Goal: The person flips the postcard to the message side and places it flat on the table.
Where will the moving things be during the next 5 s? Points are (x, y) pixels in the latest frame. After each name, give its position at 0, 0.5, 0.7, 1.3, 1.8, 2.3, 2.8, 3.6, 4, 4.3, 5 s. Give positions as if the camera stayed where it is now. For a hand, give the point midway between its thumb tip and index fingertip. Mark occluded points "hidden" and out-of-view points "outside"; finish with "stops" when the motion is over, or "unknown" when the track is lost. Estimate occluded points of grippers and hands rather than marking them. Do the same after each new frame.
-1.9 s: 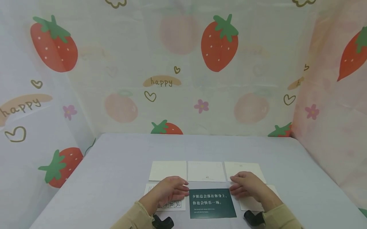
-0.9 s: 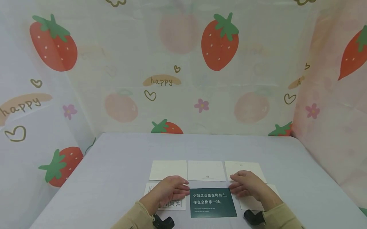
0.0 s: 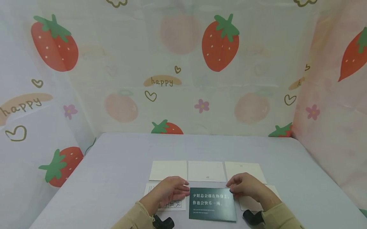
dark green postcard with white back: (212, 204) (212, 199) (211, 197) (211, 193) (209, 190) (209, 184) (209, 181) (207, 179) (207, 176) stops
right hand: (223, 183) (224, 181) (224, 179) (223, 176) stops

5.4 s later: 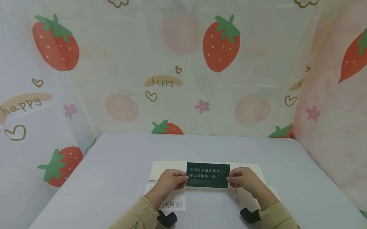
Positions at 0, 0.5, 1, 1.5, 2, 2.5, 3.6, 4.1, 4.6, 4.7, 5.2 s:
dark green postcard with white back: (208, 175) (209, 176) (207, 179) (207, 178) (208, 180) (209, 181) (213, 192) (214, 196) (215, 198) stops
left hand: (187, 172) (187, 172) (186, 170) (186, 170) (187, 171) (187, 170) (188, 175) (189, 179) stops
right hand: (222, 175) (222, 175) (221, 173) (221, 172) (221, 173) (222, 169) (225, 175) (227, 180) stops

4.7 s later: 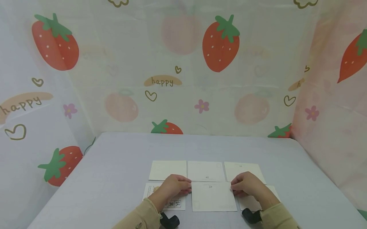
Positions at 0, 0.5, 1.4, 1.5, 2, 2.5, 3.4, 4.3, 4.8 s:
white postcard with sun and moon: (171, 203) (171, 203) (171, 203) (171, 203) (171, 203) (171, 203) (171, 203) (171, 203) (164, 197)
left hand: (189, 179) (189, 180) (187, 178) (186, 177) (177, 174) (168, 173) (148, 174) (146, 174) (148, 177)
right hand: (226, 182) (226, 183) (226, 177) (225, 175) (213, 169) (198, 171) (185, 174) stops

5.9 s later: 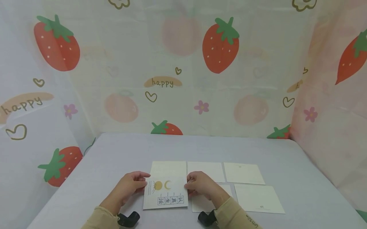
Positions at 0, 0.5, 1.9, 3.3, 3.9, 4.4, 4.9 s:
white postcard with sun and moon: (166, 192) (168, 188) (168, 181) (169, 173) (169, 173) (168, 175) (168, 181)
right hand: (183, 180) (185, 177) (185, 176) (187, 173) stops

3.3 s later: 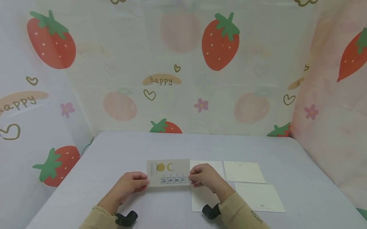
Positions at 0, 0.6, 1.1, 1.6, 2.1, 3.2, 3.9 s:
white postcard with sun and moon: (169, 173) (169, 173) (167, 175) (167, 181) (167, 184) (166, 190) (166, 194)

